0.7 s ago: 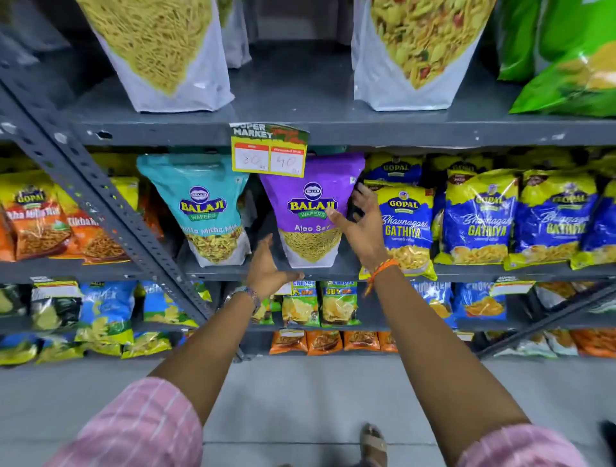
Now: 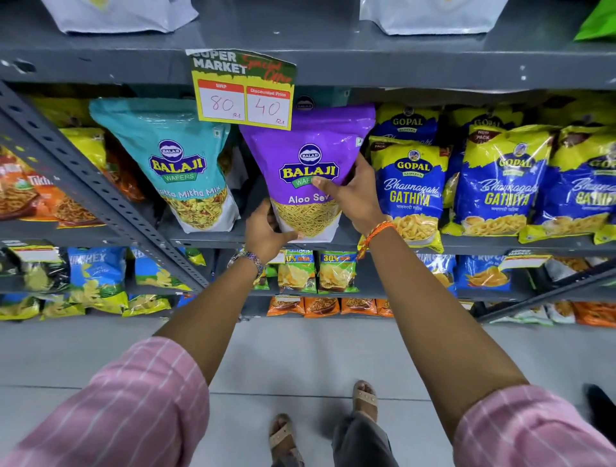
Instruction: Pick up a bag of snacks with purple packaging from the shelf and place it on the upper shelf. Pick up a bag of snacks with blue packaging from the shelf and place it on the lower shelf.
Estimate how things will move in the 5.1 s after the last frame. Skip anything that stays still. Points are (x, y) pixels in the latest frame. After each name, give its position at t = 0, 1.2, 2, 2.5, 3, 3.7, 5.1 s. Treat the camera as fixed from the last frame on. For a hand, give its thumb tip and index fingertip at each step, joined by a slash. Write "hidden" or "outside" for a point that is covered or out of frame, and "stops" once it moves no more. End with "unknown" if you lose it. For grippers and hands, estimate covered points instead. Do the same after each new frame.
purple Balaji Aloo Sev bag: (308, 173) outside outside outside outside stops
teal Balaji Khatta Mitha Mix bag: (430, 14) (430, 14) (430, 14) (430, 14) (430, 14) outside (325, 207)
left hand: (303, 238)/(281, 206) (263, 142)/(188, 1) outside outside outside outside (333, 279)/(306, 245)
right hand: (316, 182)/(332, 160) outside outside outside outside outside (337, 210)/(341, 186)

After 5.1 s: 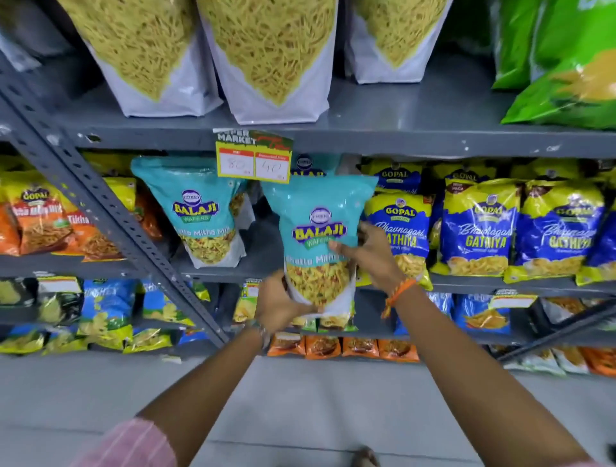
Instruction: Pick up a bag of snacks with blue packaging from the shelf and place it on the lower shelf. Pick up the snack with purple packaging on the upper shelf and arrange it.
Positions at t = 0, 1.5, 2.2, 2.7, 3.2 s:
purple Balaji Aloo Sev bag: (272, 46) (272, 46) outside outside outside
teal Balaji Khatta Mitha Mix bag: (320, 245) (299, 216) stops
left hand: (327, 310)/(304, 279) (284, 256)/(259, 229) (275, 102)/(230, 62) (297, 88)/(236, 42) (396, 86)/(335, 40)
right hand: (330, 247)/(334, 227) (324, 216)/(350, 189) outside outside outside

